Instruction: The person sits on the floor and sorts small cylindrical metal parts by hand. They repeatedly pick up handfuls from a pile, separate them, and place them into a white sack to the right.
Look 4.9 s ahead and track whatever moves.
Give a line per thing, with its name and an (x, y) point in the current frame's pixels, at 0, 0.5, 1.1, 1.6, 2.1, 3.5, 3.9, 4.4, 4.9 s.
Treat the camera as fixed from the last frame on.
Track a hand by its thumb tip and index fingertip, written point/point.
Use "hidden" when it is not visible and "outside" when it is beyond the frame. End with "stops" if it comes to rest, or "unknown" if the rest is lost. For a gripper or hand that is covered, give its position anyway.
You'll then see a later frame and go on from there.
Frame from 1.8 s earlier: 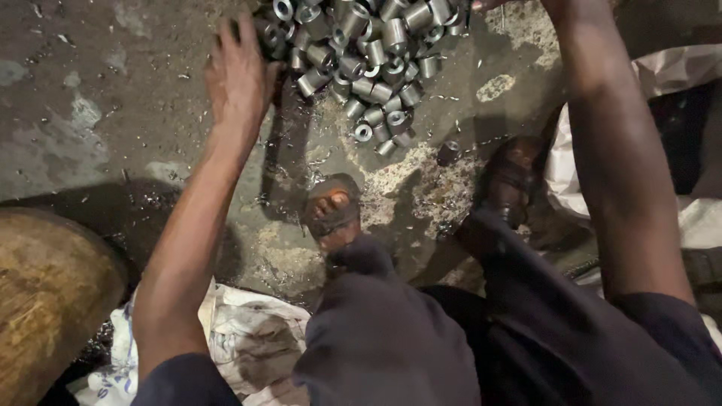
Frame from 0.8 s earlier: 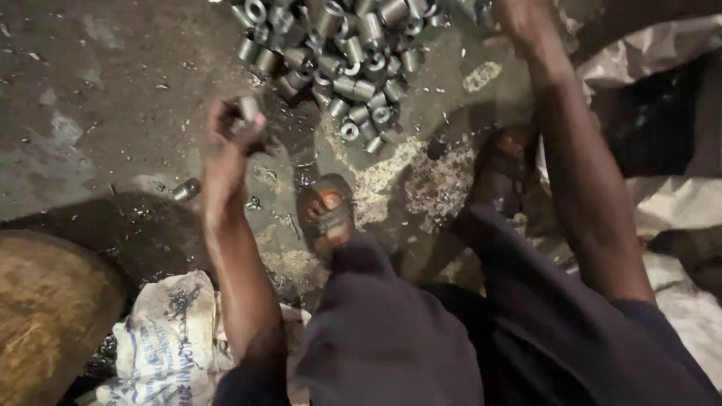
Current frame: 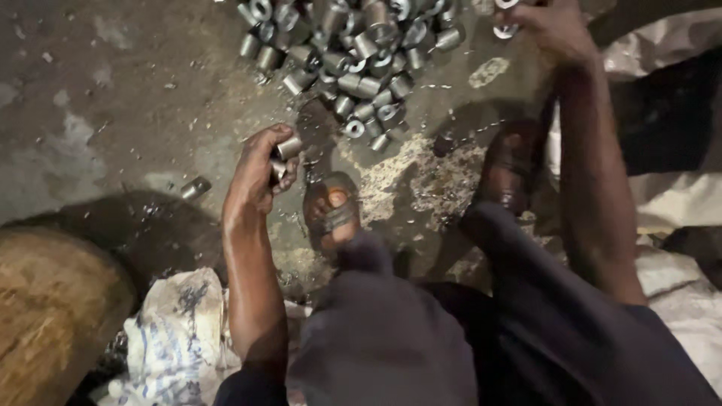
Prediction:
handful of steel bushings: (284, 156) (521, 116) hidden hidden hidden hidden hidden hidden hidden
handful of steel bushings: (507, 17) (600, 137) hidden hidden hidden hidden hidden hidden hidden
handful of steel bushings: hidden hidden hidden hidden hidden hidden (458, 41) (453, 52) (452, 56)
left hand: (286, 128)/(295, 136) (542, 116)/(528, 103) (444, 114)/(444, 105) (286, 66)/(237, 39) (285, 59)/(260, 50) (318, 93)/(279, 23) (321, 88)/(270, 43) (287, 103)/(268, 63) (282, 113)/(270, 72)
right hand: (509, 13)/(496, 3) (685, 108)/(618, 118) (548, 71)/(572, 43) unknown

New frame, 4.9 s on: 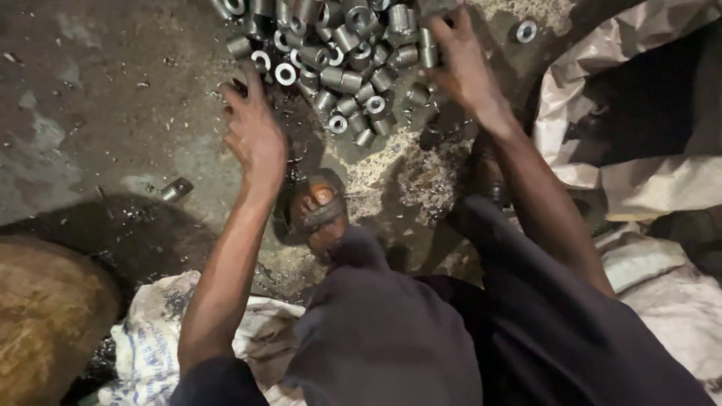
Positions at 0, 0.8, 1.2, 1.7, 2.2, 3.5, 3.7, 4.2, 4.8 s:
handful of steel bushings: (240, 86) (342, 127) (335, 116) hidden hidden hidden hidden hidden hidden
handful of steel bushings: (431, 47) (427, 124) (519, 146) hidden hidden hidden hidden hidden hidden
single steel bushing: (526, 32) (526, 32) (526, 32) (526, 32) (430, 71) hidden hidden hidden hidden
handful of steel bushings: hidden hidden hidden hidden hidden (261, 67) (260, 66) (271, 76) (271, 94)
left hand: (260, 110)/(246, 68) (363, 146)/(356, 103) (359, 107)/(358, 112) (263, 71)/(234, 51) (248, 47)/(250, 50) (272, 70)/(242, 50) (272, 72)/(258, 56) (293, 73)/(266, 54) (281, 97)/(272, 78)
right hand: (431, 70)/(431, 17) (483, 81)/(421, 99) (546, 153)/(519, 125) (503, 57)/(546, 14) (403, 117)/(416, 91) (694, 94)/(708, 84) (433, 102)/(454, 85) (358, 142)/(381, 73) (387, 137)/(387, 113)

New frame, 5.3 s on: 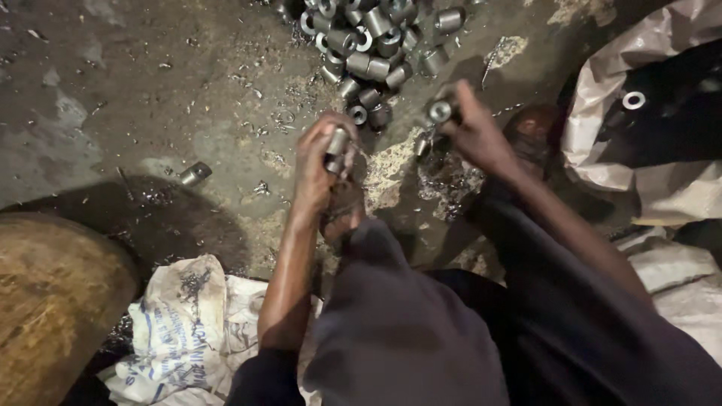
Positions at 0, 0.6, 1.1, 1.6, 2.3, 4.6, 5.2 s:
handful of steel bushings: (337, 150) (452, 117) hidden hidden hidden hidden hidden
handful of steel bushings: (441, 112) (462, 129) (553, 142) hidden hidden hidden hidden
handful of steel bushings: hidden hidden (371, 108) (365, 101) (358, 95) (359, 114) (362, 86)
left hand: (329, 126)/(354, 133) (481, 132)/(474, 116) (388, 129)/(357, 94) (393, 126)/(373, 85) (371, 121)/(366, 94) (359, 125)/(359, 100) (381, 74)/(349, 84)
right hand: (442, 124)/(440, 107) (458, 75)/(428, 83) (609, 101)/(552, 111) (461, 139)/(467, 106) (426, 156)/(395, 146) (416, 60)/(437, 8) (432, 75)/(424, 44)

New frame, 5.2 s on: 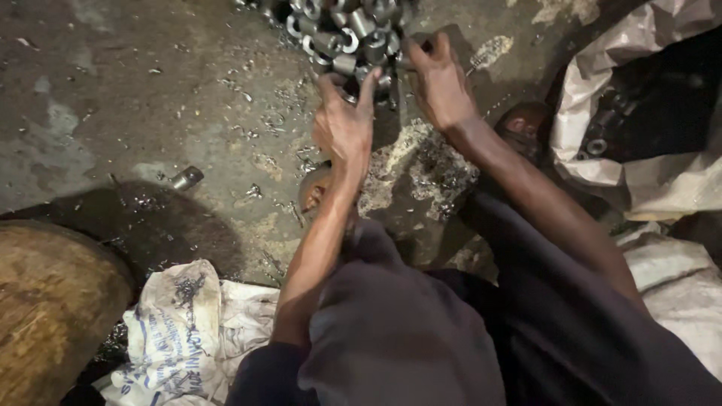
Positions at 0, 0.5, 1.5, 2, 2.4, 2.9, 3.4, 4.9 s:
handful of steel bushings: (352, 90) (360, 112) hidden hidden hidden hidden hidden hidden
handful of steel bushings: (415, 56) (431, 92) hidden hidden hidden hidden hidden hidden
handful of steel bushings: hidden hidden hidden hidden (328, 90) (433, 96) (639, 122) hidden
left hand: (370, 77)/(339, 88) (381, 99)/(374, 101) (348, 86)/(323, 65) (335, 95)/(317, 72) (335, 106)/(324, 90) (424, 115)/(399, 75) (245, 14)/outside (266, 104)/(300, 137)
right hand: (420, 78)/(412, 48) (464, 67)/(425, 72) unknown

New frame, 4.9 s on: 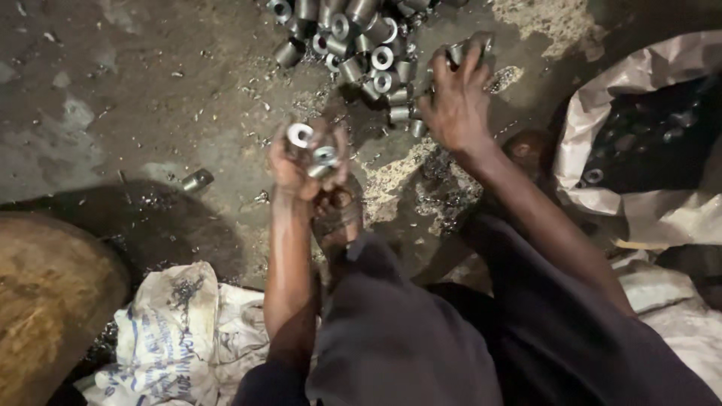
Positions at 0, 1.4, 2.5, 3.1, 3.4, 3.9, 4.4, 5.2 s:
handful of steel bushings: (311, 149) (375, 123) hidden hidden hidden hidden hidden hidden
handful of steel bushings: (463, 54) (443, 128) hidden hidden hidden hidden hidden hidden
handful of steel bushings: hidden hidden (280, 37) (315, 106) (340, 31) (356, 14) (337, 15) hidden
handful of steel bushings: hidden hidden hidden (477, 93) (477, 91) (477, 89) (481, 94) (464, 134)
left hand: (285, 113)/(315, 147) (391, 108)/(386, 99) (296, 60)/(284, 26) (297, 61)/(334, 85) (371, 12)/(347, 8) (371, 8)/outside (367, 18)/outside (414, 74)/(407, 81)
right hand: (429, 97)/(439, 61) (473, 93)/(430, 106) (443, 85)/(468, 36) (475, 125)/(470, 90) (464, 121)/(467, 84) (461, 108)/(467, 96) (475, 112)/(479, 81) (489, 100)/(468, 122)

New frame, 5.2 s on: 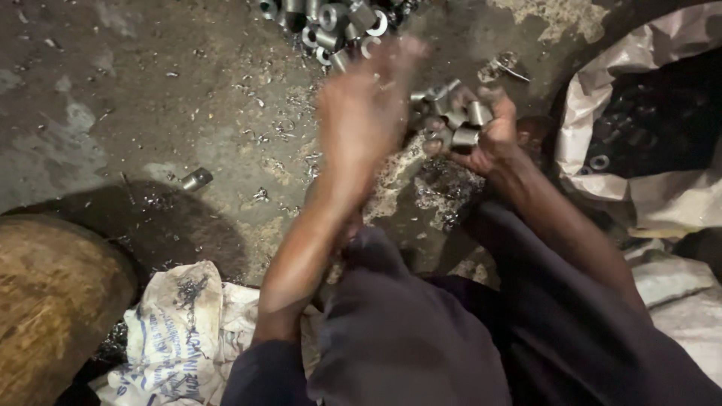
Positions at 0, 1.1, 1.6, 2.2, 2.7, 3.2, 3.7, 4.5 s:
handful of steel bushings: hidden (433, 97) (445, 106) (457, 114) (449, 123) (469, 118) (630, 136) hidden
handful of steel bushings: hidden hidden hidden hidden hidden hidden (351, 65) (353, 92)
left hand: (401, 62)/(397, 71) (362, 74)/(318, 20) (361, 86)/(335, 64) (348, 113)/(369, 73) (371, 114)/(378, 82) (468, 128)/(449, 98) (351, 64)/(306, 41) (362, 87)/(345, 81)
right hand: (485, 89)/(463, 111) (417, 139)/(418, 103) (428, 134)/(430, 113) (462, 125)/(459, 103) (486, 82)/(445, 104) (509, 78)/(455, 95) (670, 114)/(655, 110) (402, 106)/(407, 56)

